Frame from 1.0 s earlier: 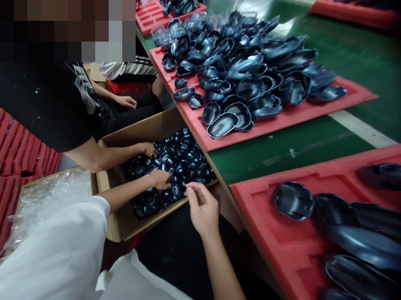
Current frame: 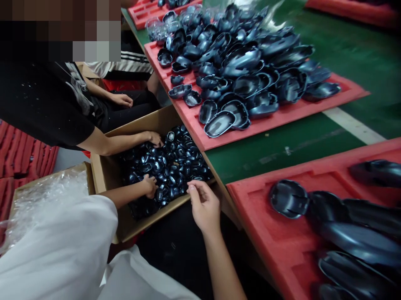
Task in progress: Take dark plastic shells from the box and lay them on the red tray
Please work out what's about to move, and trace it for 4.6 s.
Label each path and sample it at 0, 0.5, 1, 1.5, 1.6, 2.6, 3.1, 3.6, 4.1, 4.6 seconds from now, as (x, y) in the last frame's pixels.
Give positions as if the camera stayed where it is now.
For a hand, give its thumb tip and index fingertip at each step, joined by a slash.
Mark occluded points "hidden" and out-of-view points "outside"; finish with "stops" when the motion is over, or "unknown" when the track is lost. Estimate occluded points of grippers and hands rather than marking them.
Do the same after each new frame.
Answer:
left hand: (152, 198)/(156, 192) (189, 179)/(195, 176) (163, 186)/(161, 175) (149, 203)/(150, 195) (148, 203)/(147, 197) (175, 180)/(176, 174) (198, 178)/(203, 169) unknown
right hand: (190, 185)/(187, 185) (186, 185)/(182, 186) (185, 182)/(182, 183) (187, 182)/(184, 183) (186, 182)/(183, 183) (187, 182)/(185, 183) (185, 181)/(186, 182) (184, 181)/(185, 182) (187, 181)/(187, 183) (182, 181)/(182, 182)

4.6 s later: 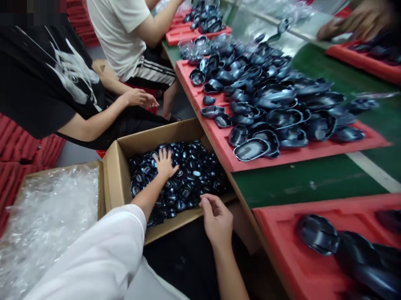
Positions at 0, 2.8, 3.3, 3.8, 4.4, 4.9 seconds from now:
left hand: (177, 166)/(170, 152) (191, 177)/(189, 179) unknown
right hand: (201, 196)/(198, 196) (186, 172)/(185, 177) (157, 174)/(157, 173) (163, 183)/(159, 180) (176, 187)/(169, 184) (173, 184)/(172, 189)

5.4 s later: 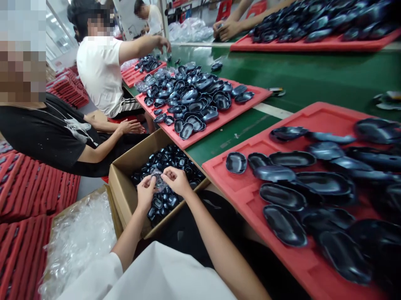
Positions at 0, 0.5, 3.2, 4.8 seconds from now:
left hand: (156, 176)/(157, 176) (150, 182)/(153, 184) (163, 190)/(167, 185) (181, 203)/(187, 198)
right hand: (161, 175)/(165, 177) (165, 173)/(159, 172) (181, 168)/(182, 167) (209, 180)/(210, 185)

